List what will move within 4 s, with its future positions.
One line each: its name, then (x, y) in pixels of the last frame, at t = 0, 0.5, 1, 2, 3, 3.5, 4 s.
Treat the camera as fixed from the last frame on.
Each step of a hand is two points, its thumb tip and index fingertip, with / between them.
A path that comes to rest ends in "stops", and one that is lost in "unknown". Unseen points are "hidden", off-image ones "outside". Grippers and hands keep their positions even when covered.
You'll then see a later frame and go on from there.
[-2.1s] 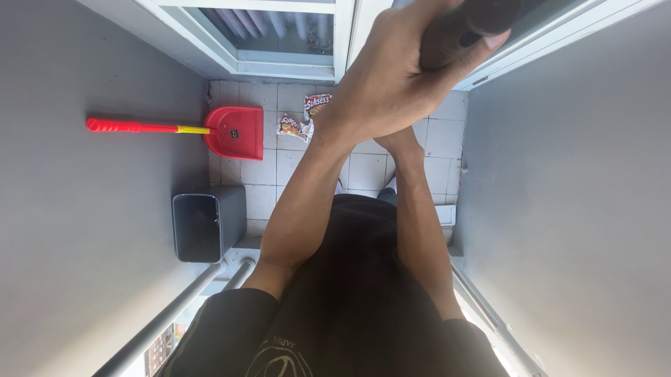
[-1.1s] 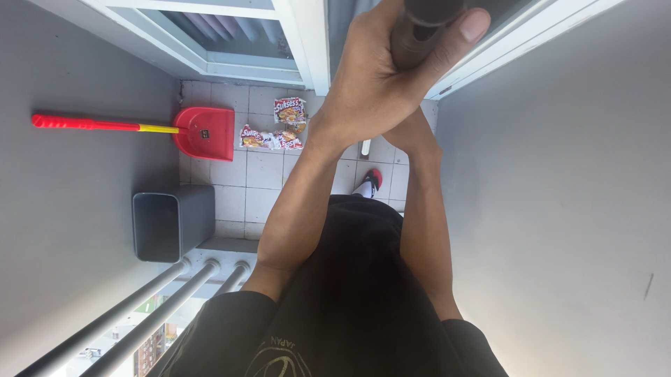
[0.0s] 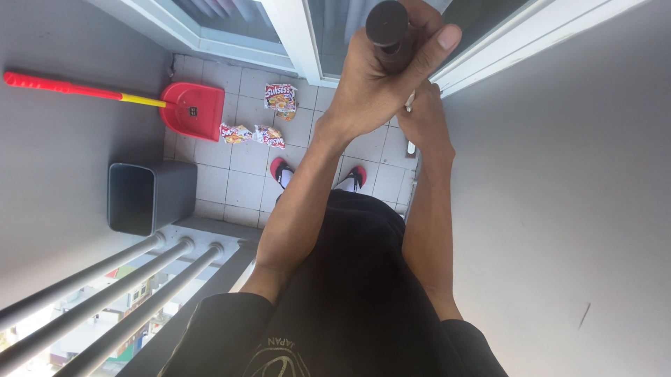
broom with white pole and dark grip: (410, 102) (393, 99) (357, 95) (285, 75) (317, 67) (355, 99) (406, 105)
left hand: (448, 45)/(441, 51) (422, 38)/(410, 47) (366, 24)/(359, 30) outside/(270, 1) outside (389, 38)/(370, 72) (441, 47)/(417, 67)
right hand: (392, 95)/(395, 81) (375, 99)/(382, 92) (346, 96)/(350, 74) (287, 86)/(292, 59) (313, 105)/(324, 69) (335, 103)/(341, 76) (394, 113)/(394, 94)

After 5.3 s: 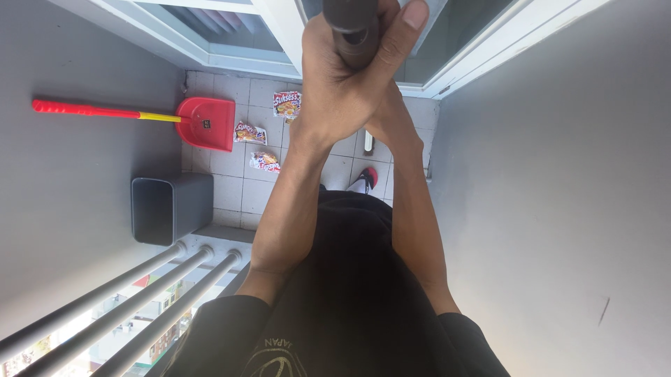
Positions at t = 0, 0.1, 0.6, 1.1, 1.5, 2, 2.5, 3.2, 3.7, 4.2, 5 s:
broom with white pole and dark grip: (367, 89) (365, 89) (388, 84) (381, 93) (395, 108) (374, 102) (306, 90) (211, 71) (77, 60) (131, 73) (92, 92)
left hand: (415, 21)/(387, 62) (419, 21)/(388, 67) (443, 47)/(435, 13) (440, 46)/(410, 78) (420, 44)/(401, 76) (385, 31)/(370, 57) (271, 3)/(271, 39) outside/(145, 26) outside/(80, 17) outside outside
right hand: (342, 96)/(351, 77) (343, 98)/(353, 73) (356, 105)/(379, 73) (358, 101)/(368, 76) (379, 108)/(383, 99) (359, 101)/(360, 80) (310, 93)/(311, 77) (238, 91)/(241, 78) unknown

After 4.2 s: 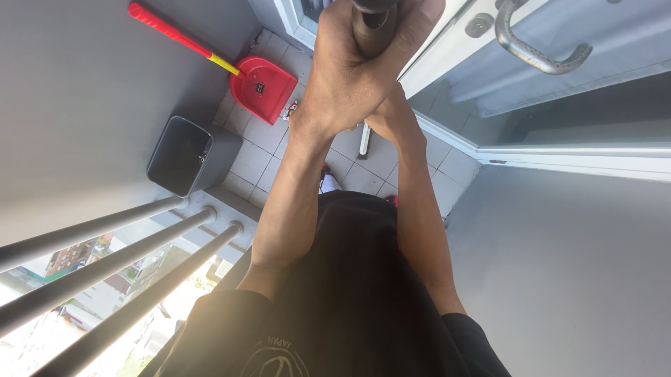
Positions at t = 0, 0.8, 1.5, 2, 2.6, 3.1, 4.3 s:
broom with white pole and dark grip: (370, 89) (318, 86) (310, 98) (304, 107) (347, 118) (353, 111) (290, 95)
left hand: (430, 18)/(413, 30) (336, 1)/(328, 18) (300, 5)/(297, 12) (292, 17)/(284, 37) (360, 47)/(347, 66) (380, 53)/(374, 62) (279, 33)/(277, 36)
right hand: (353, 102)/(361, 82) (317, 96)/(320, 81) (306, 99)/(311, 97) (302, 114)/(309, 116) (341, 118)/(349, 124) (347, 115)/(353, 113) (295, 107)/(299, 87)

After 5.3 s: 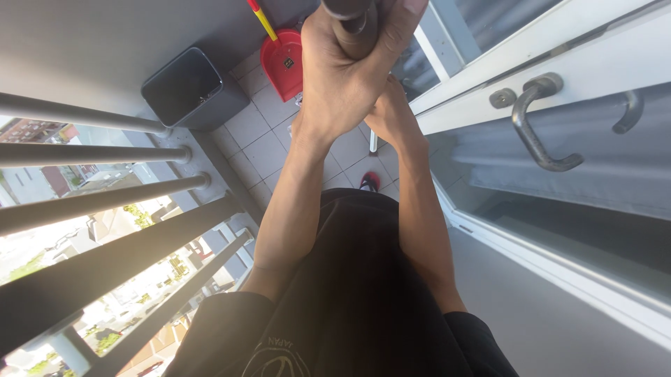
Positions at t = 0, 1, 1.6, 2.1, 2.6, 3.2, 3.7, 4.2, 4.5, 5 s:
broom with white pole and dark grip: (367, 89) (373, 98) (337, 62) (306, 19) outside outside outside outside (335, 15) (327, 79)
large Sukses's noodle wrapper: hidden hidden (330, 109) (323, 106) (305, 89) (284, 71) (294, 81) stops
left hand: (413, 10)/(399, 35) (414, 30)/(409, 35) outside outside outside outside outside outside outside (356, 58)/(332, 42)
right hand: (356, 97)/(359, 83) (359, 103)/(363, 97) (328, 67)/(330, 56) (304, 50)/(311, 33) (293, 45)/(308, 10) (316, 28)/(317, 16) (303, 46)/outside (320, 57)/(322, 10) (310, 66)/(310, 25) (340, 95)/(326, 79)

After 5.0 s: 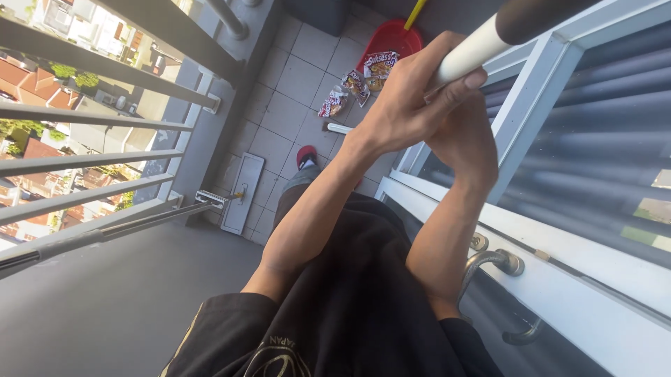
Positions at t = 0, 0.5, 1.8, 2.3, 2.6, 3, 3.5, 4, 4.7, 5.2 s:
broom with white pole and dark grip: (435, 80) (353, 97) (223, 138) (242, 113) (267, 100) (301, 81) (325, 70) (314, 77) (275, 114) (253, 123)
small crumpled noodle wrapper: (334, 102) (334, 102) (334, 102) (334, 102) (334, 102) (334, 102) (369, 94) hidden hidden (362, 89)
left hand: (480, 88)/(478, 60) (392, 102)/(389, 81) (262, 114)/(257, 120) (271, 95)/(271, 100) (289, 81)/(289, 88) (323, 66)/(321, 68) (349, 57)/(346, 54) (346, 56)/(340, 58) (312, 98)/(311, 98) (287, 108)/(280, 112)
right hand: (420, 103)/(427, 82) (387, 86)/(386, 56) (155, 99)/(191, 100) (182, 53)/(223, 89) (222, 37)/(257, 70) (268, 3)/(302, 41) outside/(326, 28) (260, 9)/(303, 44) (231, 54)/(269, 91) (218, 78)/(251, 112)

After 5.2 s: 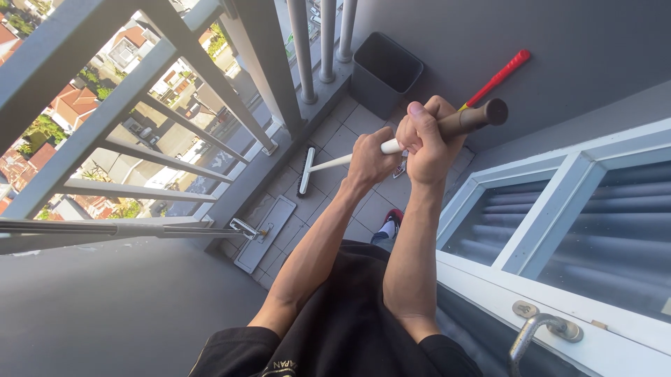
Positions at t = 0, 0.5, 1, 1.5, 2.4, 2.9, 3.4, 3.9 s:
broom with white pole and dark grip: (389, 148) (398, 132) (434, 119) (468, 100) (500, 84) (506, 84) (500, 91) (491, 107)
left hand: (399, 147)/(391, 149) (408, 133)/(399, 137) (437, 122)/(429, 125) (471, 103)/(464, 104) (500, 88)/(496, 92) (507, 90)/(504, 91) (504, 102)/(500, 97) (495, 116)/(491, 113)
right hand: (416, 105)/(426, 132) (419, 85)/(430, 112) (462, 68)/(475, 96) (497, 42)/(512, 69) (531, 21)/(548, 47) (534, 25)/(550, 50) (529, 30)/(544, 61) (539, 45)/(547, 79)

